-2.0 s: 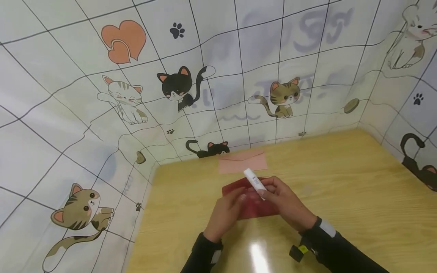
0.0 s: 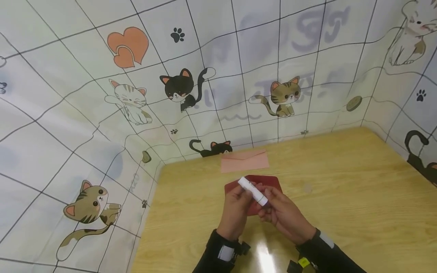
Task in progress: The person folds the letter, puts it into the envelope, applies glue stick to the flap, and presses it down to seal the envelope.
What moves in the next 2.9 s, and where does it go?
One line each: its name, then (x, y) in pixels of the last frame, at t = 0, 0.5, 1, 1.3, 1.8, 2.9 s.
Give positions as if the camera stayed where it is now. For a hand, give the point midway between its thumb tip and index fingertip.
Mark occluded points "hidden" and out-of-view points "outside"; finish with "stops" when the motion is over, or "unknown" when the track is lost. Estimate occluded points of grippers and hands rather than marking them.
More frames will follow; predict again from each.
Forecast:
left hand: (259, 188) (258, 186) (258, 186) (258, 183) (256, 184) (241, 186)
right hand: (265, 191) (261, 196) (262, 198) (266, 190) (262, 192) (287, 188)

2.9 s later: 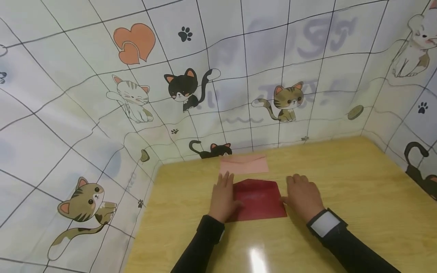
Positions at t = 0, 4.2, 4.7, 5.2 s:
dark red envelope: (256, 202) (250, 198) (249, 191) (251, 191)
left hand: (240, 189) (250, 195) (248, 188) (246, 190)
right hand: (287, 193) (259, 193) (255, 185) (301, 175)

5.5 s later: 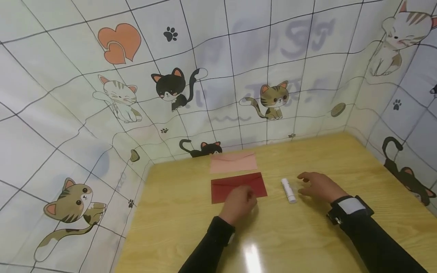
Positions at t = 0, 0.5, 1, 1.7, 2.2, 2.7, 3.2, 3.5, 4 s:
white glue stick: (288, 190) (276, 193) (258, 200) (251, 193) (252, 196) (251, 195) (254, 197) (253, 198) hidden
left hand: (256, 197) (281, 192) (267, 197) (257, 194) (259, 198) (256, 199) stops
right hand: (303, 185) (284, 193) (278, 185) (259, 188) (258, 190) (259, 193) (262, 195) (258, 197) unknown

